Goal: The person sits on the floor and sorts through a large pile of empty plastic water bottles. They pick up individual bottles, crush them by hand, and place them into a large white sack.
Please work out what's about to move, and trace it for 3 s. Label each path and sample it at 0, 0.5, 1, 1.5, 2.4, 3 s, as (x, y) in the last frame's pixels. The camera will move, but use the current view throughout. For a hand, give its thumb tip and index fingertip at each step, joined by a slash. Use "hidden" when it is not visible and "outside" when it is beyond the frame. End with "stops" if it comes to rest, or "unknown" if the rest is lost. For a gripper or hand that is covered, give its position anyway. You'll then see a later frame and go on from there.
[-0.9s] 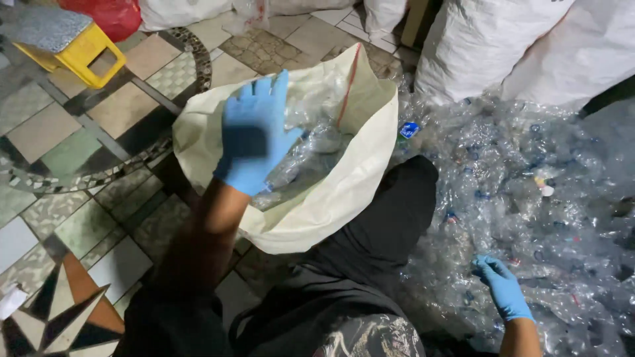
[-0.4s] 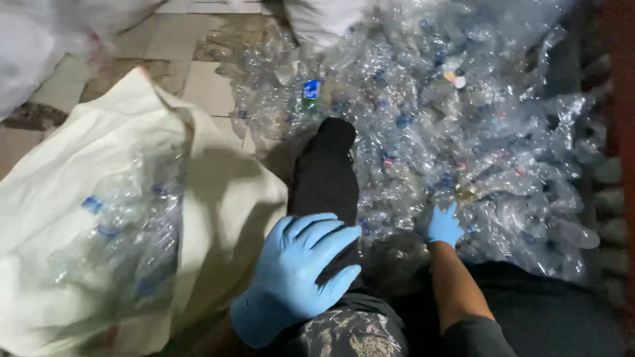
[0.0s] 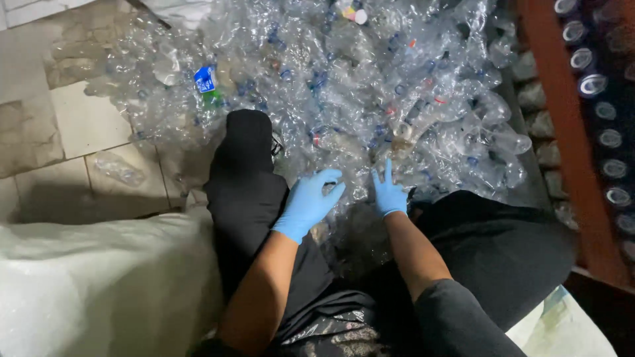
clear plastic bottle with blue neck: hidden hidden (346, 197) (359, 215) (349, 233) (350, 218)
left hand: (343, 190)/(341, 179) (359, 197)/(353, 186) (349, 180)/(342, 178) (365, 227)/(372, 216) (346, 242)/(360, 225) (363, 239)/(364, 211)
right hand: (385, 191)/(374, 171) (402, 150)/(405, 137) (376, 190)/(382, 160) (344, 198)/(346, 192) (356, 246)/(340, 224) (348, 212)/(342, 202)

